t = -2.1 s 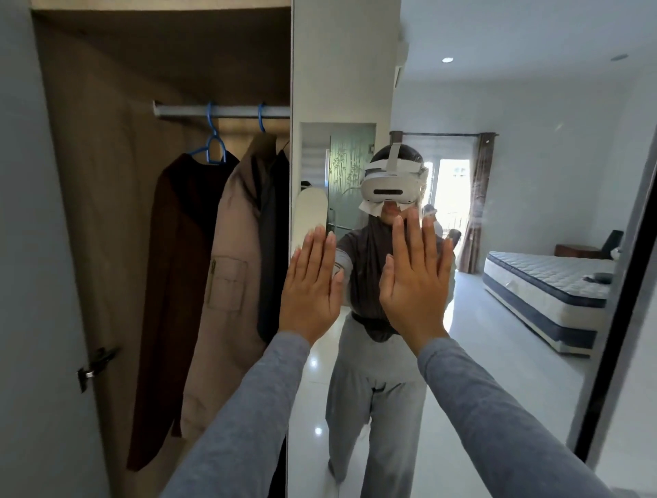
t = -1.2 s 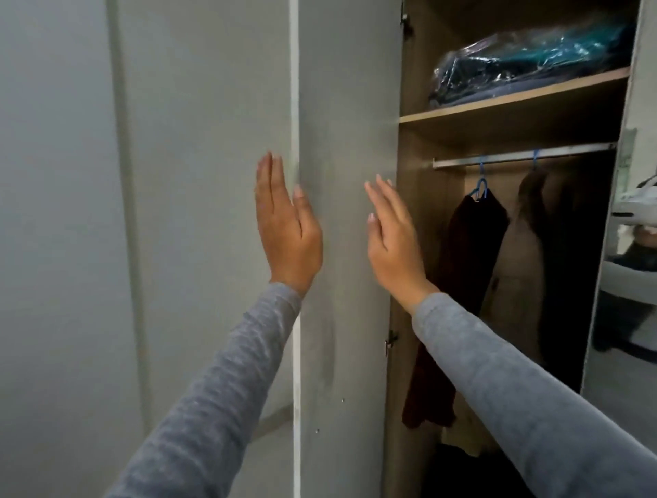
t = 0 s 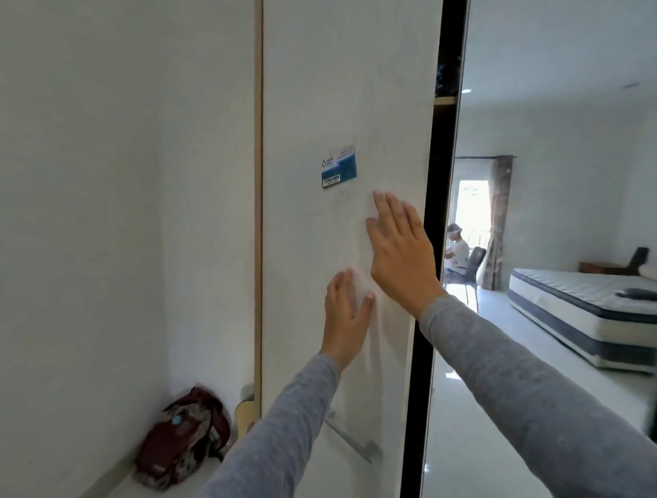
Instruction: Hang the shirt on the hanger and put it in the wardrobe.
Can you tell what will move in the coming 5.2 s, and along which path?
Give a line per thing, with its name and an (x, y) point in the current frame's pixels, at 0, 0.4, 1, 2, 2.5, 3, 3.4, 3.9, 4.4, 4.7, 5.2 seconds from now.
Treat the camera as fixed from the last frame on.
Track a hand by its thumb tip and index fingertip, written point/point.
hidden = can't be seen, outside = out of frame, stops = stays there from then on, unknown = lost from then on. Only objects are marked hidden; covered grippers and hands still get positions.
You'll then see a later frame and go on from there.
white wardrobe door with blue sticker: (344, 287) (342, 283) (337, 292) (333, 294) outside stops
left hand: (371, 290)/(348, 267) (388, 263)/(372, 238) (390, 266)/(381, 244) (381, 302)/(372, 278) (523, 365)/(519, 366) outside outside outside outside outside outside
right hand: (384, 242)/(376, 221) (410, 236)/(407, 200) (415, 235)/(416, 205) (435, 298)/(425, 269) (610, 384)/(596, 356) outside outside outside outside outside outside

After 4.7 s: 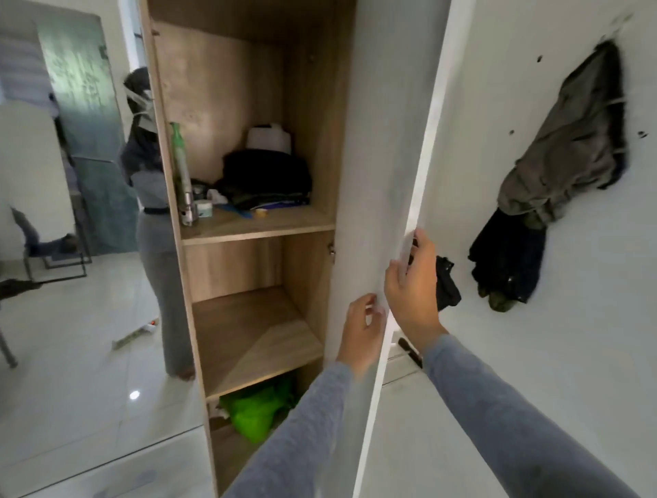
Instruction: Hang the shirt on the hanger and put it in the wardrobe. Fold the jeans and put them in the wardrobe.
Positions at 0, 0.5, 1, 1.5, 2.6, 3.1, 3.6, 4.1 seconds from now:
plain white wardrobe door: (382, 216) (423, 168) (432, 167) (436, 180) hidden hidden hidden hidden
left hand: (386, 305)/(382, 295) (452, 252)/(440, 234) (441, 212)/(425, 192) (430, 221)/(421, 198) unknown
right hand: (396, 260)/(407, 228) (478, 250)/(475, 212) (462, 211)/(457, 183) (447, 226)/(443, 199) outside unknown

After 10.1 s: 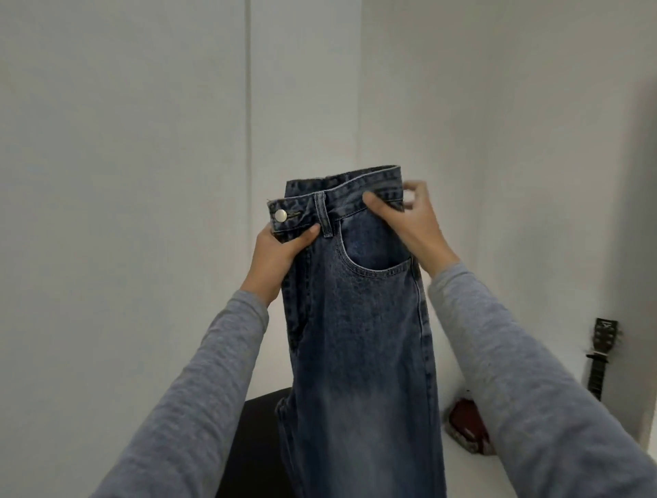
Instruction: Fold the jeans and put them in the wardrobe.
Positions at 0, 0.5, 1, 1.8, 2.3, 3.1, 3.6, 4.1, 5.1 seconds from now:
blue denim jeans: (359, 344) (333, 346) (325, 355) (346, 393) (366, 403) (367, 416) (343, 391) (328, 460) outside
left hand: (320, 229)/(311, 219) (313, 289)/(312, 301) (281, 239)/(286, 251) (280, 357)/(298, 368) (271, 322)/(328, 341) (312, 369)/(334, 379) (313, 315)/(318, 318) (277, 364)/(281, 369) (307, 369)/(313, 380)
right hand: (360, 198)/(381, 191) (370, 219)/(370, 227) (356, 295)/(351, 296) (399, 287)/(399, 292) (411, 290)/(400, 295) (431, 308)/(423, 309) (387, 367)/(385, 361) (374, 370)/(368, 372) (422, 395)/(422, 403)

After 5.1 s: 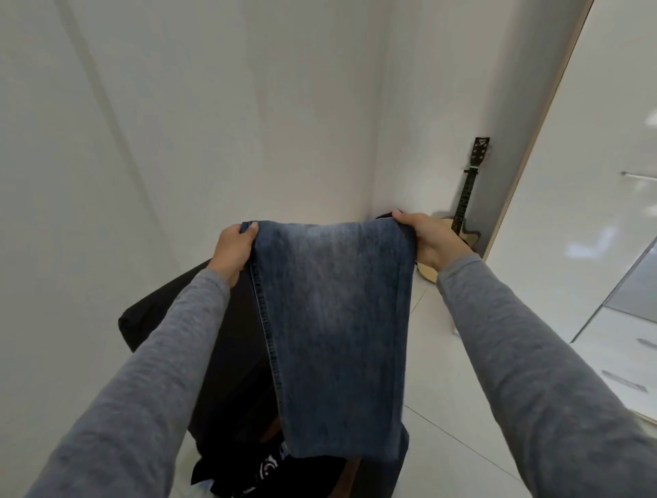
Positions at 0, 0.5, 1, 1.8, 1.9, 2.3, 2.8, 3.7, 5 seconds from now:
blue denim jeans: (334, 323) (331, 299) (330, 332) (334, 333) (337, 334) (353, 331) (333, 312) (303, 423) (320, 426)
left hand: (254, 221)/(263, 231) (266, 246)/(268, 249) (267, 249)/(247, 248) (289, 300)/(287, 283) (295, 288)/(289, 282) (317, 277)/(306, 277) (299, 265)/(301, 270) (271, 399)/(270, 397) (321, 400)/(323, 382)
right hand: (389, 215)/(386, 224) (381, 241)/(381, 233) (384, 248)/(389, 259) (373, 295)/(377, 283) (375, 289)/(384, 284) (402, 285)/(401, 285) (397, 298)/(388, 292) (343, 455)/(338, 449) (339, 420)/(351, 406)

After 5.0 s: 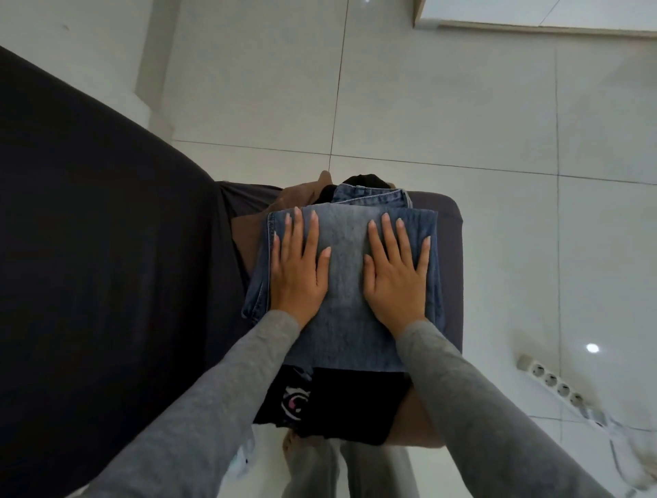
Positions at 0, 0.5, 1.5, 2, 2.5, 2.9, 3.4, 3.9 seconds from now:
blue denim jeans: (346, 282) (350, 284) (348, 287) (347, 285) (356, 284) (420, 340) hidden hidden
left hand: (326, 247)/(308, 213) (339, 302)/(318, 262) (255, 322)/(278, 320) (257, 265)/(285, 272) (298, 298)/(290, 274) (298, 328)/(306, 273) unknown
right hand: (371, 255)/(376, 223) (371, 295)/(382, 261) (437, 327)/(428, 344) (413, 273)/(413, 287) (410, 274)/(430, 264) (561, 331)/(589, 290) unknown

